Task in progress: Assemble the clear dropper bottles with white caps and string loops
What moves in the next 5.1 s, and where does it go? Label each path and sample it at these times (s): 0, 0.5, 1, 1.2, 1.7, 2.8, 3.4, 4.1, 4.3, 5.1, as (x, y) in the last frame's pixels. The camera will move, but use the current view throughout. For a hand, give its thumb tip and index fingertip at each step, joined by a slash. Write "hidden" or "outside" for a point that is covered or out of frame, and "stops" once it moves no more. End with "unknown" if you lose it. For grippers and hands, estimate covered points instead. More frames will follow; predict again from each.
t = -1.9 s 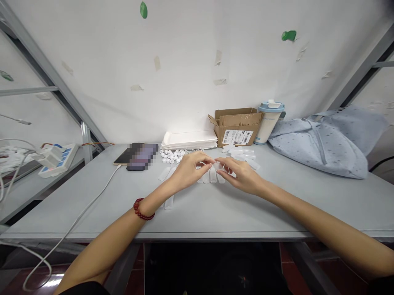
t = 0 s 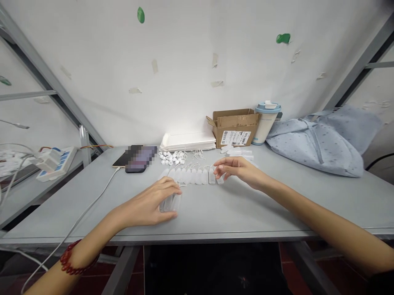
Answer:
clear dropper bottle: hidden hidden hidden (248, 160) (249, 161) (218, 170) stops
white cap with string loop: (194, 180) (185, 187) (177, 193) stops
left hand: (175, 213)/(184, 198) (174, 212)/(183, 198) (180, 168)/(182, 166) (179, 154)/(184, 153) (179, 155)/(184, 155) (210, 164)/(209, 166) (211, 167)/(209, 169) (212, 166)/(209, 166) (212, 164)/(210, 166) (211, 166)/(210, 156)
right hand: (218, 167)/(215, 169) (221, 163)/(218, 165) (239, 153)/(234, 152) (246, 153)/(242, 152) (250, 166)/(252, 163) (217, 175)/(218, 170) (217, 175)/(216, 170) (219, 173)/(215, 167) (219, 172)/(216, 168) (217, 176)/(216, 168)

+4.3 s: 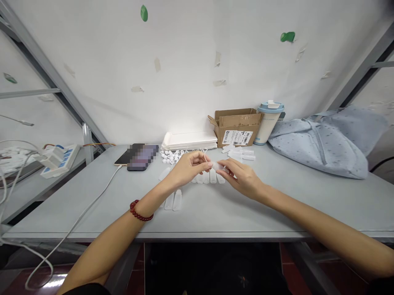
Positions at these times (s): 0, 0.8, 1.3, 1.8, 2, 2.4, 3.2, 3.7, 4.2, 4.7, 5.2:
clear dropper bottle: (219, 167) (219, 168) (220, 173) (193, 198) (184, 206) (182, 202) stops
white cap with string loop: (212, 165) (213, 164) hidden hidden hidden hidden (183, 192) stops
left hand: (214, 164)/(211, 165) (212, 165)/(212, 155) (222, 184)/(225, 167) (193, 207)/(203, 189) (184, 216)/(193, 199) (182, 210)/(189, 194) (209, 191)/(200, 173) (210, 183)/(199, 170) (187, 149)/(186, 155) (194, 154)/(199, 156) (192, 151)/(198, 153)
right hand: (220, 172)/(217, 167) (219, 175)/(217, 167) (216, 174)/(219, 169) (214, 177)/(214, 180) (215, 177)/(214, 180) (216, 175)/(215, 177) (210, 188)/(217, 176) (208, 179)/(214, 172) (230, 162)/(231, 162) (237, 163)/(234, 160) (236, 162)/(233, 159)

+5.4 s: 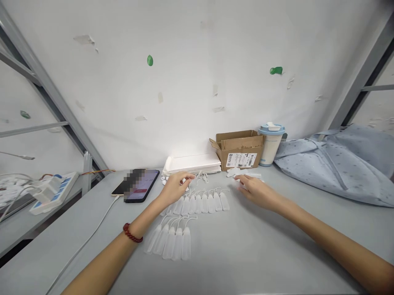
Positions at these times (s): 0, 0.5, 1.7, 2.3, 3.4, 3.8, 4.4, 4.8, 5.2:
clear dropper bottle: (238, 184) (216, 193) (214, 211) (208, 228) (198, 235) (196, 240) (195, 241) stops
white cap with string loop: (185, 180) (197, 186) (210, 204) (205, 216) hidden hidden hidden (193, 230) (193, 230)
left hand: (190, 179)/(195, 180) (199, 187)/(201, 189) (210, 208)/(210, 206) (202, 208)/(204, 196) (202, 254)/(203, 232) (200, 256)/(199, 234) (200, 262)/(198, 235) (194, 203)/(192, 210) (175, 186)/(186, 185)
right hand: (240, 186)/(235, 180) (217, 201)/(213, 192) (214, 217)/(210, 201) (203, 228)/(207, 217) (202, 238)/(204, 233) (201, 256)/(203, 234) (201, 259)/(200, 235) (202, 248)/(203, 236) (221, 199)/(221, 202)

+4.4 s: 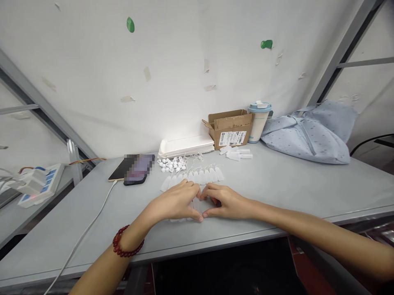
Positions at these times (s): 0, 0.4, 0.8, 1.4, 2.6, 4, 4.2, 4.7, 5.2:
clear dropper bottle: hidden hidden hidden (232, 155) (228, 157) (214, 178) stops
left hand: (203, 220)/(199, 202) (194, 177)/(192, 184) (173, 166)/(183, 165) (186, 164)/(188, 170) (185, 160)/(188, 163) (211, 178)/(208, 175) (211, 178)/(209, 177) (211, 178)/(208, 176) (211, 179)/(212, 172)
right hand: (203, 218)/(201, 202) (204, 210)/(204, 202) (218, 171)/(217, 174) (235, 152)/(233, 153) (231, 159)/(229, 156) (214, 183)/(211, 176) (214, 184)/(211, 176) (214, 183)/(211, 175) (214, 176)/(210, 174)

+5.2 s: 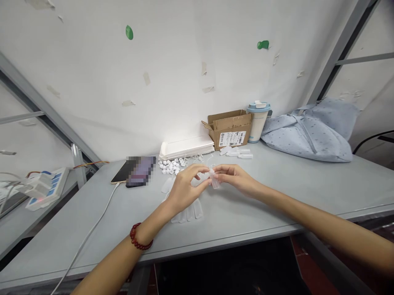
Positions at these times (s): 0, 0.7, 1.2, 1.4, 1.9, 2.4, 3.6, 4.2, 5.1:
clear dropper bottle: (215, 181) (211, 196) (205, 202) stops
clear dropper bottle: hidden hidden hidden hidden hidden hidden (233, 155) (217, 167) (212, 178)
white cap with string loop: (212, 173) (208, 186) (203, 196) stops
white cap with string loop: hidden hidden hidden hidden hidden hidden hidden (192, 168) (208, 175)
left hand: (210, 180)/(212, 173) (212, 204)/(215, 190) (210, 215)/(207, 198) (209, 215)/(206, 197) (209, 215)/(205, 197) (185, 167)/(188, 169) (182, 159)/(186, 155) (192, 167)/(198, 167) (206, 177)/(213, 179)
right hand: (214, 176)/(209, 175) (212, 191)/(210, 194) (212, 201)/(213, 206) (213, 203)/(209, 205) (214, 206)/(207, 205) (216, 187)/(212, 189) (236, 159)/(230, 154) (219, 170)/(215, 165) (214, 183)/(207, 172)

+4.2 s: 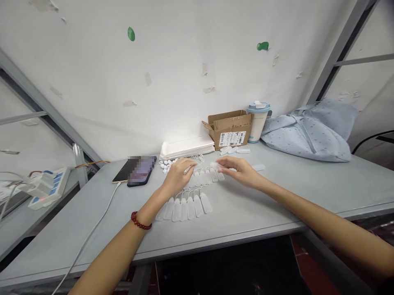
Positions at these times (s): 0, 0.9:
clear dropper bottle: (218, 166) (213, 177)
white cap with string loop: (193, 167) (208, 174)
left hand: (193, 167)/(199, 167) (207, 176)/(213, 178)
right hand: (220, 169)/(215, 164) (214, 182)/(208, 172)

